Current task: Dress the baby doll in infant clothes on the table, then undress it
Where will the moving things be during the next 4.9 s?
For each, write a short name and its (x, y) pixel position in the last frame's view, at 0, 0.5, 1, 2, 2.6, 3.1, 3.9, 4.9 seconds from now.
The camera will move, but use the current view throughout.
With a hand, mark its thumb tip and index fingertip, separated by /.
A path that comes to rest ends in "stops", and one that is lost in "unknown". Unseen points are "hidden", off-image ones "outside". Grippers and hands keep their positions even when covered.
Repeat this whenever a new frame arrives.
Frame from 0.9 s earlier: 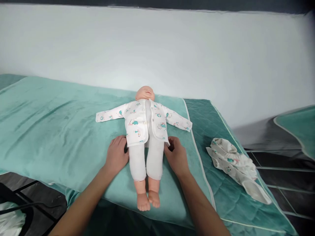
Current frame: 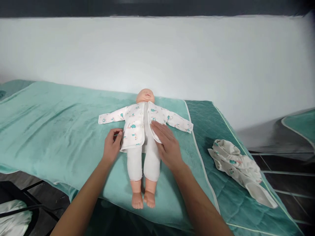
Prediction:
baby doll: (145, 131) (145, 131) (145, 130) (145, 124) stops
white printed baby shirt: (145, 124) (145, 125) (146, 123) (146, 119) (145, 117) stops
left hand: (121, 132)/(122, 132) (123, 125)/(126, 126) (131, 113)/(135, 114) (98, 108)/(98, 105) (124, 118)/(127, 115) (135, 134)/(135, 131) (124, 125)/(123, 119) (128, 130)/(128, 122)
right hand: (156, 140)/(149, 126) (168, 139)/(165, 132) (166, 115)/(158, 115) unknown

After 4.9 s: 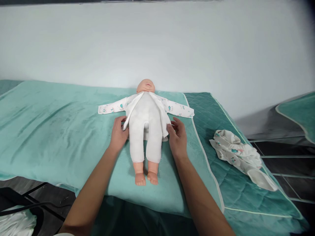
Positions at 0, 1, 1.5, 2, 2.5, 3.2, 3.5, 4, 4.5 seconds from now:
left hand: (129, 126)/(128, 118) (125, 137)/(128, 129) (128, 134)/(124, 121) (130, 139)/(134, 127) (128, 137)/(127, 124) (131, 140)/(135, 129) (128, 137)/(128, 123) (126, 136)/(125, 123) (117, 131)/(115, 122)
right hand: (169, 125)/(173, 118) (168, 141)/(172, 130) (168, 137)/(173, 126) (165, 143)/(167, 130) (165, 144)/(166, 131) (166, 142)/(168, 130) (164, 143)/(171, 128) (162, 145)/(168, 130) (168, 142)/(177, 128)

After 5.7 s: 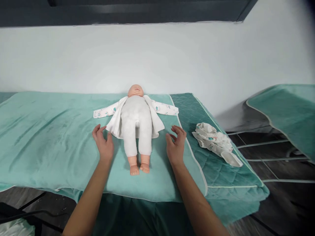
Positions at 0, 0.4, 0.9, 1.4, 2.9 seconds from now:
white printed baby pants: (215, 141) (214, 141) (202, 171) hidden (119, 172)
left hand: (109, 133)/(107, 127) (112, 133)/(113, 127) (151, 142)/(154, 125) (95, 106)/(107, 109) (130, 148)/(134, 135)
right hand: (168, 134)/(172, 127) (207, 138)/(208, 135) (178, 141)/(183, 139) (131, 126)/(145, 128) (137, 125)/(132, 125)

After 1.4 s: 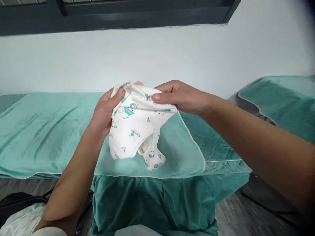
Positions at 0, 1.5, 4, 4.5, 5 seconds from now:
white printed baby pants: (138, 125) (141, 132) (153, 141) (150, 128) (149, 126)
left hand: (124, 87)/(127, 92) (143, 124)/(144, 118) (155, 148)/(158, 138) (144, 124)/(144, 122) (147, 120)/(145, 119)
right hand: (151, 96)/(157, 102) (147, 108)/(142, 109) (156, 140)/(159, 131) (159, 127)/(160, 128) (159, 122)/(160, 119)

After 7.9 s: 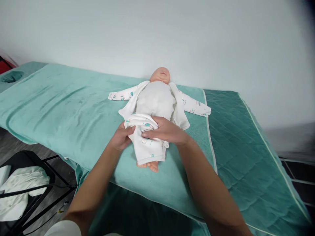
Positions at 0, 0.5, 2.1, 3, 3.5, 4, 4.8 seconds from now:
white printed baby pants: (147, 138) (151, 160) (145, 138) stops
left hand: (137, 128)/(142, 124) (150, 164)/(150, 155) (129, 126)/(130, 124) (133, 116)/(133, 113) (134, 116)/(133, 114) (133, 117)/(133, 113) (137, 113)/(138, 112)
right hand: (143, 135)/(137, 124) (147, 142)/(144, 141) (147, 133)/(148, 132) unknown

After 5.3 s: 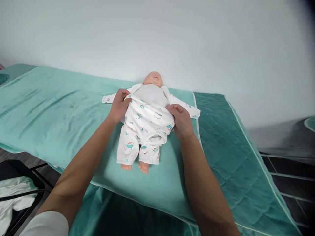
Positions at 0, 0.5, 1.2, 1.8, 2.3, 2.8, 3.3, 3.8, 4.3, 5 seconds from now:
left hand: (130, 100)/(130, 96) (135, 102)/(134, 101) (129, 96)/(125, 98) (136, 103)/(130, 108) (132, 102)/(133, 108) (133, 114)/(134, 110) (135, 111)/(138, 108) (135, 115)/(137, 108) (136, 112)/(140, 109) (142, 107)/(144, 103)
right hand: (167, 107)/(169, 110) (167, 103)/(169, 104) (164, 103)/(165, 108) (166, 105)/(172, 106) (162, 117)/(165, 114) (159, 114)/(162, 110) (161, 110)/(164, 111) (160, 114)/(162, 113) (162, 109)/(162, 110) (160, 110)/(160, 109)

